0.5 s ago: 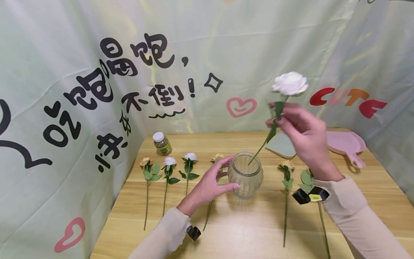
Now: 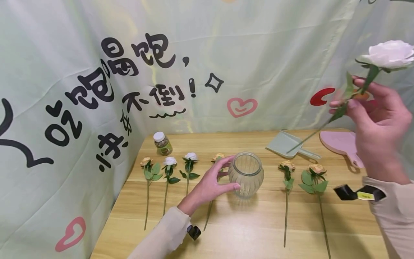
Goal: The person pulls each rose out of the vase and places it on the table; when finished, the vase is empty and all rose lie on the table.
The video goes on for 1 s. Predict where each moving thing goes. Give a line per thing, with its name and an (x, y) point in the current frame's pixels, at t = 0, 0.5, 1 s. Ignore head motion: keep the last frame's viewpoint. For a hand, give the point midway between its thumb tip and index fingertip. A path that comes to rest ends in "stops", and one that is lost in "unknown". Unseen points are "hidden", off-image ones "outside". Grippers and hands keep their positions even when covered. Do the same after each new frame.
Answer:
white rose: (360, 91) (393, 131) (377, 180)
right hand: (356, 93) (395, 127) (379, 171)

